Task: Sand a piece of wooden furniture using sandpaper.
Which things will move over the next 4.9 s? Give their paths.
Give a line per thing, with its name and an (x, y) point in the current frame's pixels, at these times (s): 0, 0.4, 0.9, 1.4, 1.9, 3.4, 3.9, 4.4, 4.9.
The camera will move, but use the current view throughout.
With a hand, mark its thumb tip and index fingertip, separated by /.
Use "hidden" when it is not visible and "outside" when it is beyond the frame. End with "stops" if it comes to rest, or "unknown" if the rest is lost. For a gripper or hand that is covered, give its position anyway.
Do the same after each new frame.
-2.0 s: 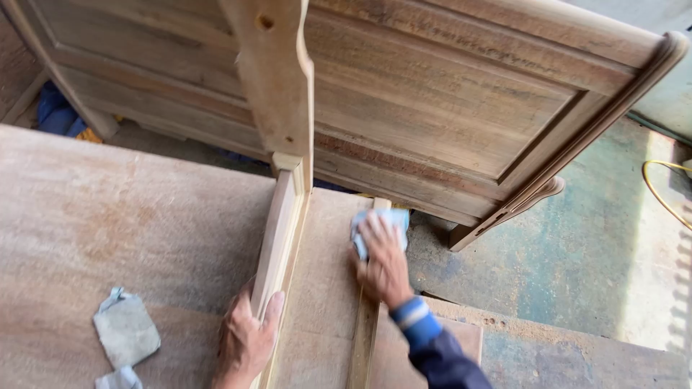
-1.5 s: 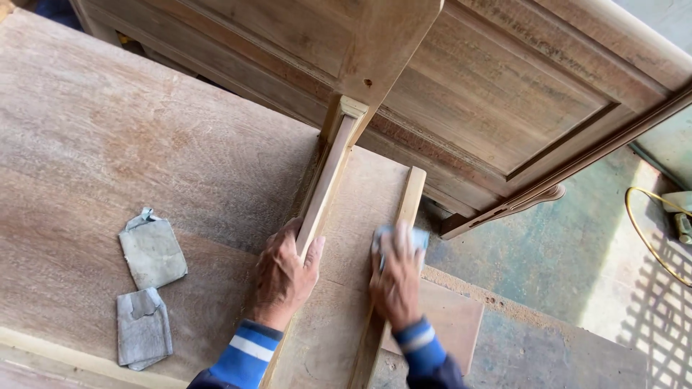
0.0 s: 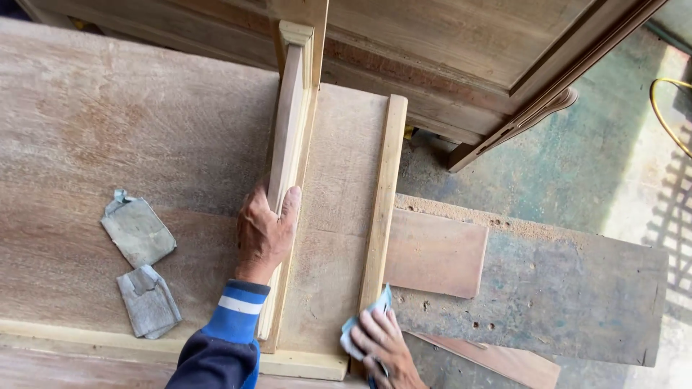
light blue folded sandpaper: (365, 324) (378, 288) (374, 313) (368, 276) (390, 198) (416, 332) (418, 282) (416, 272) (424, 254)
left hand: (295, 188)/(278, 177) (294, 188)/(279, 178) (299, 188)/(284, 176) (299, 191)/(285, 180) (288, 192)/(274, 195) (331, 174)/(310, 165) (323, 174)/(302, 166) (319, 169)/(300, 163) (326, 168)/(304, 161)
right hand: (367, 358)/(355, 330) (379, 320)/(365, 295) (365, 339)/(360, 318) (356, 299)/(354, 282) (382, 227)/(377, 202) (421, 355)/(413, 330) (415, 306)/(414, 284) (415, 299)/(410, 278) (420, 283)/(419, 259)

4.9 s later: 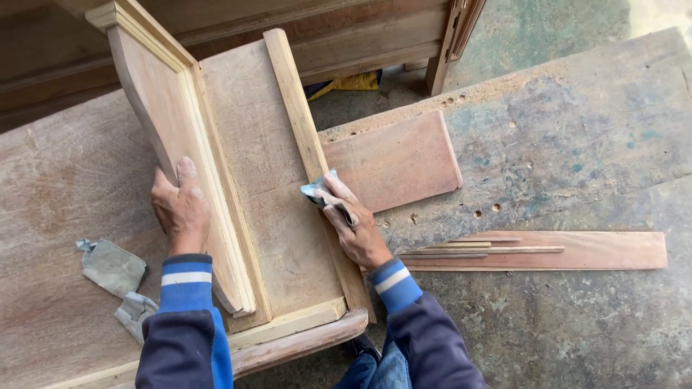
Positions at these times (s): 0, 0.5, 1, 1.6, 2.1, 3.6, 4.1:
light blue folded sandpaper: (321, 190) (308, 151) (310, 137) (305, 100) (294, 69) (293, 122) (299, 113)
left hand: (185, 157)/(179, 160) (192, 164)/(190, 173) (194, 165)/(194, 175) (203, 173)/(204, 185) (207, 179)/(202, 186) (194, 168)/(194, 168) (193, 168)/(193, 168)
right hand: (329, 218)/(319, 196) (312, 176)/(306, 155) (317, 164)/(316, 138) (322, 129)/(313, 98) (314, 104)/(302, 69) (298, 151)/(286, 141) (306, 139)/(295, 128)

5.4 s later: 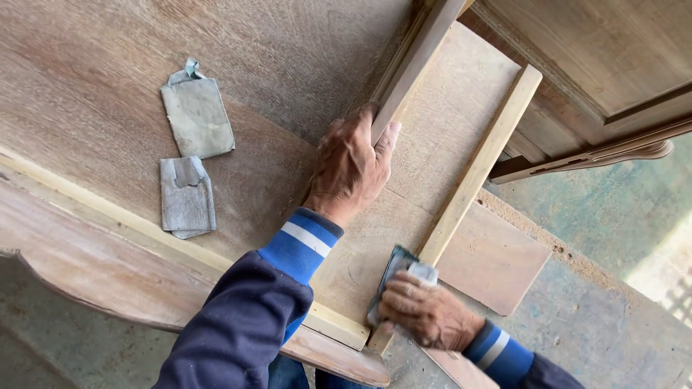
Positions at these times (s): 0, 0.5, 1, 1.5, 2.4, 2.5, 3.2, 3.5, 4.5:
light blue folded sandpaper: (401, 283) (429, 253) (405, 323) (420, 288) (413, 297) (411, 314) (415, 299) (435, 250) (454, 283)
left hand: (396, 125)/(377, 110) (402, 124)/(385, 110) (400, 119)/(385, 105) (402, 118)/(387, 106) (401, 114)/(385, 103) (404, 113)/(386, 99) (410, 116)/(390, 106) (411, 116)/(390, 119) (423, 115)/(394, 109)
right hand: (391, 319)/(383, 298) (417, 290)/(408, 265) (397, 363)/(385, 338) (407, 330)/(394, 314) (408, 329)/(397, 306) (403, 344)/(392, 324) (415, 323)/(400, 303) (425, 291)/(410, 273) (460, 306)/(463, 275)

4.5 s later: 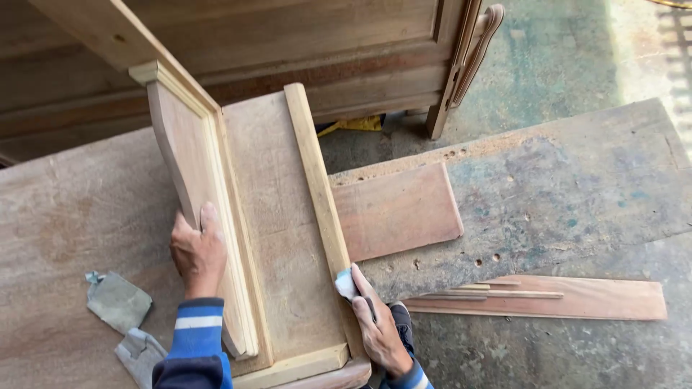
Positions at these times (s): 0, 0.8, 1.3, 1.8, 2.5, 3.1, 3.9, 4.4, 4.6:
light blue folded sandpaper: (348, 284) (345, 287) (340, 244) (348, 247) (327, 142) (306, 98) (312, 194) (309, 175) (308, 136)
left hand: (208, 204)/(200, 210) (232, 234)/(213, 237) (238, 227)/(218, 232) (240, 235)/(220, 234) (233, 239)/(220, 235) (236, 231)/(221, 230) (228, 223)/(220, 229) stops
right hand: (358, 300)/(357, 271) (350, 277)/(344, 269) (341, 263)/(347, 231) (344, 253)/(361, 230) (321, 159)/(336, 131) (303, 123)/(318, 88) (299, 221)/(310, 178) (301, 204)/(314, 161) (300, 158)/(322, 119)

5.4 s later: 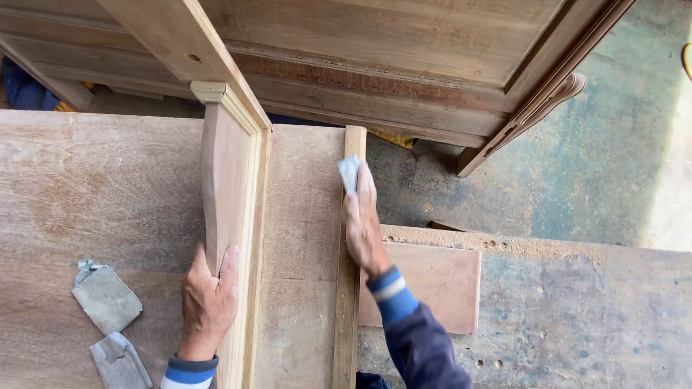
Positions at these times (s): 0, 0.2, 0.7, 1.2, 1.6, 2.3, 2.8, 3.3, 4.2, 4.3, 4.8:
light blue folded sandpaper: (349, 174) (344, 337) (349, 346) (363, 240) (366, 166) (362, 132) (365, 134) (357, 281) (359, 138) (353, 155) (353, 167)
left hand: (233, 251)/(224, 245) (236, 248)/(225, 242) (239, 246)/(227, 240) (242, 247)/(232, 239) (258, 254)/(232, 237) (259, 251)/(230, 237) (251, 248)/(227, 236) (235, 245)/(226, 236) (232, 247)/(220, 237) (230, 248)/(216, 237) (234, 242)/(220, 229)
right hand: (349, 205)/(365, 173) (351, 356)/(363, 310) (352, 366)/(366, 323) (376, 250)/(377, 229) (374, 168)/(374, 155) (367, 144)/(367, 162) (365, 150)/(368, 149) (360, 277)/(358, 274) (359, 155)/(364, 171) (354, 173)/(358, 187) (352, 173)/(358, 190)

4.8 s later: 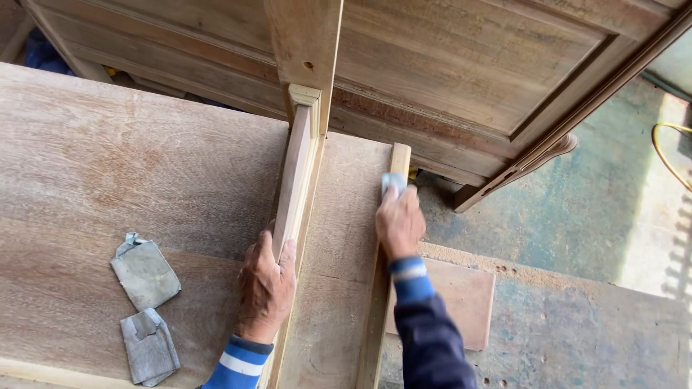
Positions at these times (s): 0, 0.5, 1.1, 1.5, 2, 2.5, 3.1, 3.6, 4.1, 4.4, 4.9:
light blue folded sandpaper: (394, 185) (362, 326) (369, 225) (380, 205) (363, 295) (372, 222) (385, 198) (362, 340) (376, 285) (375, 339) (385, 300)
left hand: (291, 241)/(273, 228) (284, 241)/(273, 230) (277, 238)/(269, 228) (281, 237)/(270, 227) (279, 230)/(260, 220) (276, 227)/(260, 219) (281, 235)/(259, 228) (278, 230)/(261, 227) (286, 234)/(265, 233) (284, 231)/(267, 230) (291, 234)/(270, 234)
right hand: (393, 191)/(395, 207) (360, 327)/(385, 313) (365, 232)/(380, 240) (376, 204)/(389, 217) (361, 302)/(373, 290) (365, 222)/(379, 234) (377, 193)/(393, 207) (364, 331)/(379, 314) (379, 296)/(377, 283) (385, 327)/(383, 318) (398, 293)/(389, 291)

